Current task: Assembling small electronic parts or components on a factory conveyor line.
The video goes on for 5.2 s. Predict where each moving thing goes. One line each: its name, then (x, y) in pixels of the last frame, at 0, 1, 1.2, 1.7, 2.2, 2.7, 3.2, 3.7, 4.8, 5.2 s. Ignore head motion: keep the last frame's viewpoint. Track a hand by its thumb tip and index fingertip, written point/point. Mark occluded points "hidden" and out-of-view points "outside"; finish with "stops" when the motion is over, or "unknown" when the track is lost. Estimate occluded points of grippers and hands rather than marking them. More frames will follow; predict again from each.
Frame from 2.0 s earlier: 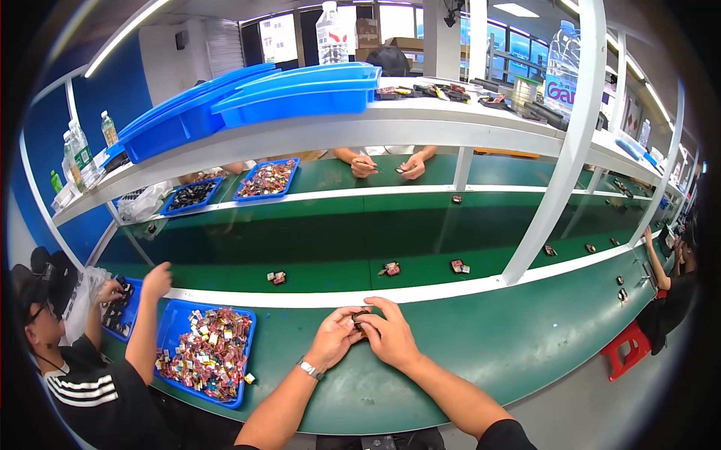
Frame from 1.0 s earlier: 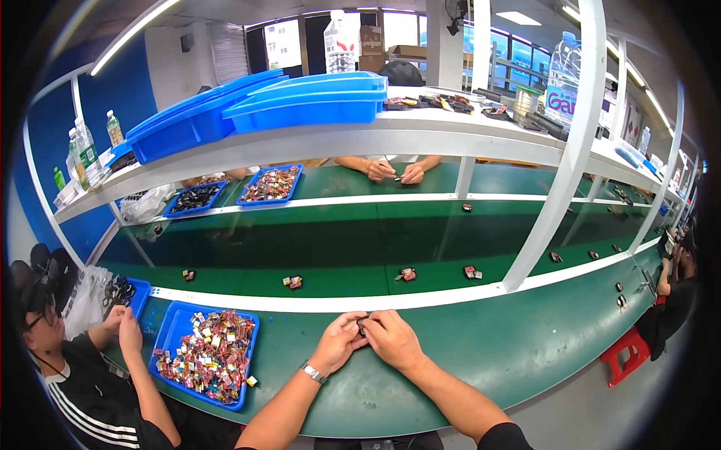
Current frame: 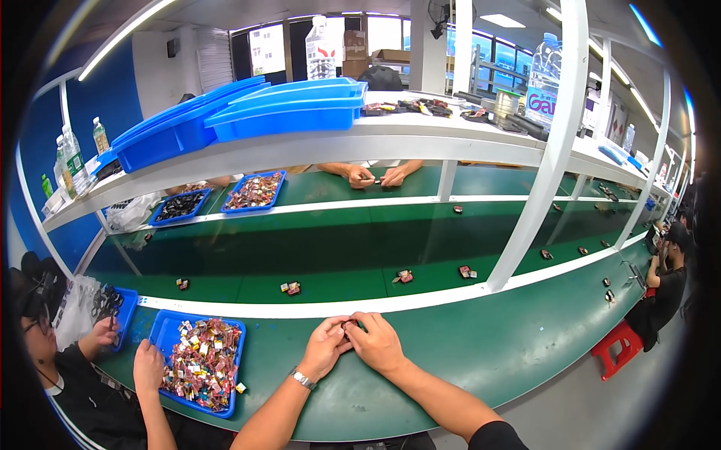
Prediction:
small black electronic module with wired boards: (349, 327) (365, 276) (370, 284) stops
small black electronic module with wired boards: (403, 277) (403, 277) (403, 277) (394, 301) (334, 341) (339, 335) (347, 336) stops
right hand: (352, 331)/(352, 326) (369, 286)/(378, 270) (423, 289)/(437, 270) (400, 299)/(408, 279) (363, 348)/(350, 322) (356, 346)/(353, 339) (355, 345)/(353, 340) (352, 342)/(350, 336) stops

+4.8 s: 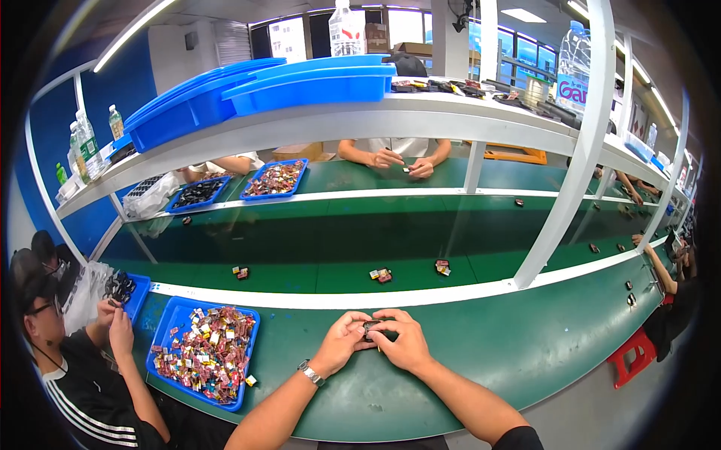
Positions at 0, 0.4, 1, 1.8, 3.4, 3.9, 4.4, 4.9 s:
small black electronic module with wired boards: (373, 330) (373, 330) (373, 327) (376, 327) (372, 326) (369, 329) (370, 323) (402, 279)
left hand: (363, 327)/(368, 319) (362, 328)/(368, 319) (361, 327)/(364, 320) (360, 327)/(362, 320) (361, 325)/(364, 317) (362, 326)/(367, 318) (359, 322)/(362, 315) (361, 322)/(363, 305)
right hand: (373, 335)/(371, 328) (371, 336)/(369, 328) (370, 336)/(365, 328) (368, 339)/(365, 328) (375, 333)/(373, 325) (376, 333)/(372, 324) (368, 335)/(367, 320) (392, 286)/(396, 272)

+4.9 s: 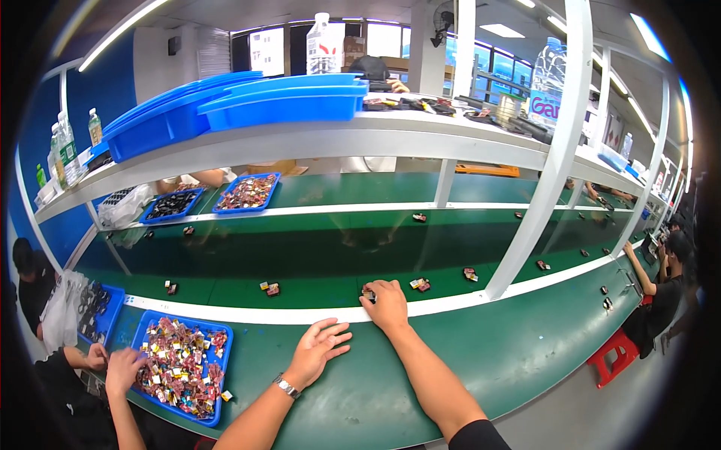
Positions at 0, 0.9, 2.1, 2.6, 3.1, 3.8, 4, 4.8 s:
small black electronic module with wired boards: (370, 295) (393, 298) stops
small black electronic module with wired boards: (420, 285) (419, 300) (328, 350) (322, 352) (330, 349) (334, 346) (327, 343) (347, 343)
left hand: (332, 336)/(334, 320) (331, 339)/(342, 336) (339, 345)/(345, 331) (343, 350)/(348, 334) (341, 347)/(347, 334) (339, 345)/(346, 334) stops
right hand: (362, 300)/(366, 286) (401, 306)/(413, 284) (354, 351)/(350, 341) stops

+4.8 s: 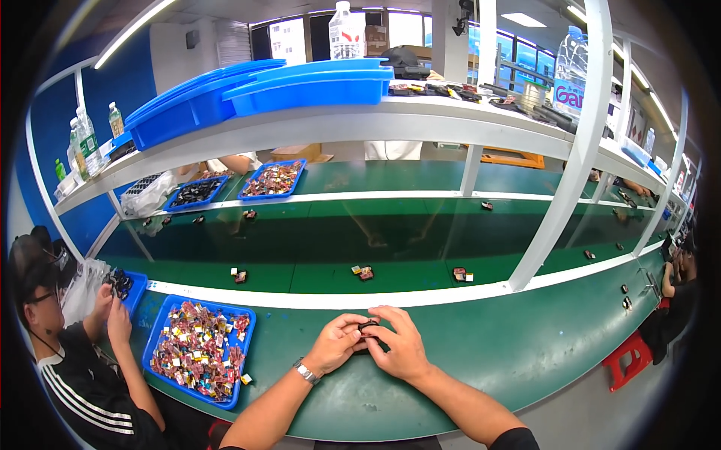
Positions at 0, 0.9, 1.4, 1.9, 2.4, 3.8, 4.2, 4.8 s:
small black electronic module with wired boards: (370, 328) (353, 325) (361, 330) (356, 333) (358, 332) hidden (447, 275) (447, 275)
small black electronic module with wired boards: (364, 272) (364, 272) (364, 272) (364, 272) (364, 272) (411, 271) (385, 304) (363, 332)
right hand: (370, 339)/(368, 330) (369, 341)/(363, 330) (372, 333)/(370, 326) (371, 334)/(369, 326) (372, 334)/(370, 330) (413, 278)/(424, 266) (393, 309)/(400, 292) (367, 336)/(371, 321)

